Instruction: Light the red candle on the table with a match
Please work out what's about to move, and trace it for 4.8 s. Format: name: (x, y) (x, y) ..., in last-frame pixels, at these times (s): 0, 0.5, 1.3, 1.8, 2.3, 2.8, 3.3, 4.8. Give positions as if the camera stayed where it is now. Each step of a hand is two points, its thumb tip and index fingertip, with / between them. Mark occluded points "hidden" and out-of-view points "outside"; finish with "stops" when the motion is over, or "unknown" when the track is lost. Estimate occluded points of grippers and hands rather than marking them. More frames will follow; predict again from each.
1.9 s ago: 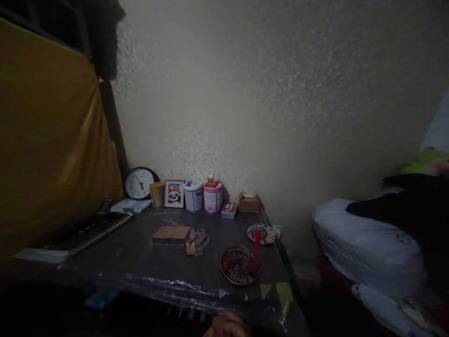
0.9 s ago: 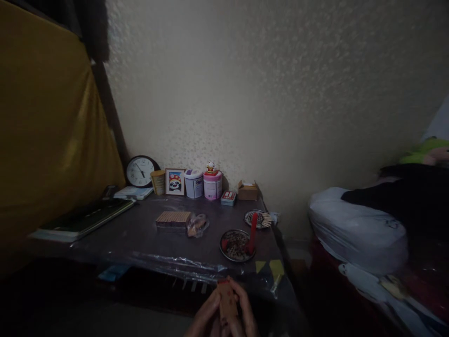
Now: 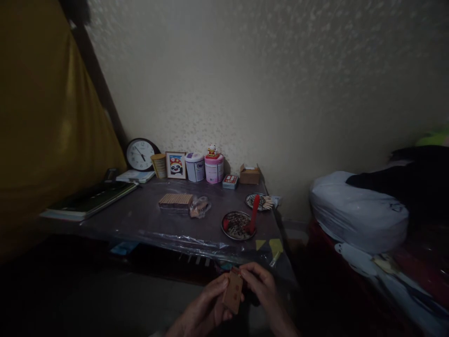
brown matchbox: (233, 291) (228, 295) (226, 298) (228, 297) (227, 297) (228, 298) (227, 296) (228, 300)
left hand: (228, 280)/(239, 276) (228, 276)/(236, 278) (230, 279)/(234, 280) (231, 285)/(234, 273) (231, 285)/(234, 273) (232, 284)/(235, 271) (230, 287)/(233, 270) (232, 289)/(235, 274)
right hand: (242, 269)/(240, 275) (238, 274)/(235, 280) (238, 284)/(236, 294) (239, 283)/(238, 294) (238, 283)/(235, 295) (239, 284)/(236, 295) (238, 280)/(234, 285) (237, 283)/(233, 290)

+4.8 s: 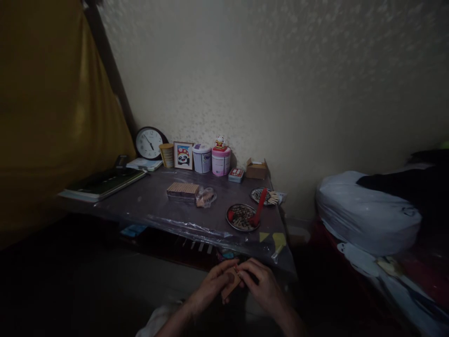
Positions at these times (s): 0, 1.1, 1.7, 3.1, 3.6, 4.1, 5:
brown matchbox: (231, 284) (230, 284) (230, 286) (232, 283) (232, 285) (232, 282) (225, 267)
left hand: (235, 274)/(238, 262) (235, 276)/(238, 263) (237, 275)/(240, 264) (236, 274)/(238, 261) (236, 275)/(239, 262) (236, 272)/(238, 261) (226, 263)/(229, 250)
right hand: (240, 270)/(236, 276) (240, 273)/(236, 278) (240, 272)/(239, 281) (243, 273)/(242, 282) (243, 273)/(242, 282) (245, 273)/(243, 282) (245, 263)/(246, 267)

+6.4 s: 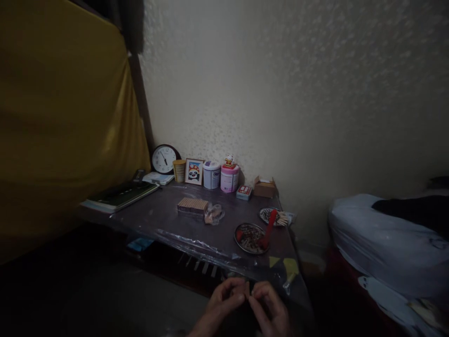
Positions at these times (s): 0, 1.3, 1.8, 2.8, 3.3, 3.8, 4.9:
brown matchbox: (240, 293) (244, 292) (247, 291) (250, 294) (249, 294) (249, 294) (253, 292)
wooden matchstick: (251, 295) (262, 284) (265, 285) (258, 292) (257, 293) (257, 293) (280, 278)
left hand: (243, 296)/(246, 286) (238, 295)/(243, 285) (240, 296)/(244, 284) (245, 297)/(246, 289) (243, 297)/(245, 290) (244, 296)/(245, 290) (249, 288)/(248, 283)
right hand: (252, 296)/(255, 305) (268, 278)/(264, 282) (273, 280)/(268, 285) (265, 302)/(260, 296) (264, 303)/(259, 297) (266, 302)/(260, 297) (288, 286)/(282, 281)

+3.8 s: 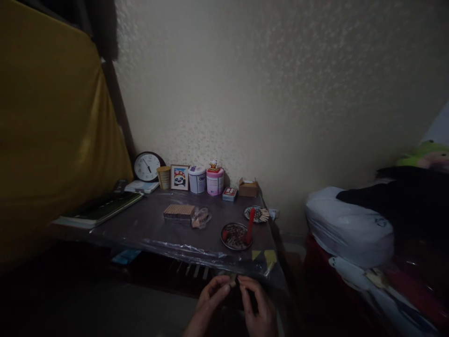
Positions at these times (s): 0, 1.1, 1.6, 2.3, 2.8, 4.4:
brown matchbox: (232, 285) (234, 281) (237, 279) (230, 281) (217, 278) (223, 263)
wooden matchstick: (238, 282) (257, 266) (245, 274) (261, 259) (266, 251) hidden
left hand: (227, 286)/(229, 281) (230, 278)/(231, 275) (232, 280)/(231, 275) (227, 279)/(228, 277) (210, 277)/(211, 275) (219, 263)/(222, 261)
right hand: (245, 288)/(240, 285) (263, 271)/(260, 269) (254, 281)/(249, 282) (269, 264)/(266, 264) (272, 255)/(270, 255) unknown

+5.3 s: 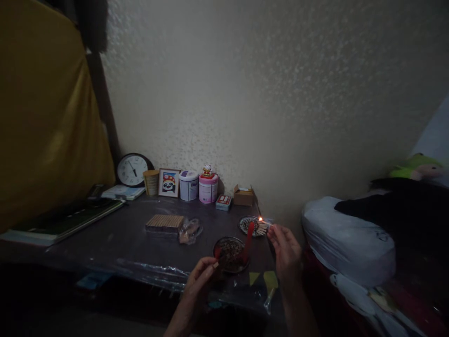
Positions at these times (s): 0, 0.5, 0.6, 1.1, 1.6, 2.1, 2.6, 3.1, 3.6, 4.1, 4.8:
wooden matchstick: (265, 223) (261, 224) (260, 223) (259, 223) (258, 222) (259, 222) (259, 222) (264, 222) (280, 221) (285, 224) (288, 235)
right hand: (275, 226)/(274, 227) (269, 226)/(269, 227) (268, 226)/(268, 227) (267, 226)/(267, 226) (266, 225)/(266, 226) (265, 224)/(266, 226) (267, 225)/(268, 225) (273, 225)/(275, 225) (288, 227)/(289, 227) (293, 228)/(291, 231) (307, 235)/(307, 241)

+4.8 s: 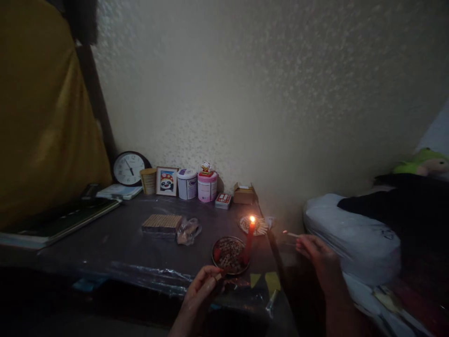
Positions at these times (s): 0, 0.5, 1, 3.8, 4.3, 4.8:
brown matchbox: (219, 279) (221, 280) (221, 280) hidden hidden (232, 321)
wooden matchstick: (292, 235) (298, 243) (291, 249) hidden hidden hidden
right hand: (312, 235)/(312, 241) (304, 247)/(304, 248) (295, 250)/(295, 253) (269, 213)/(269, 213) (268, 276)/(261, 283) unknown

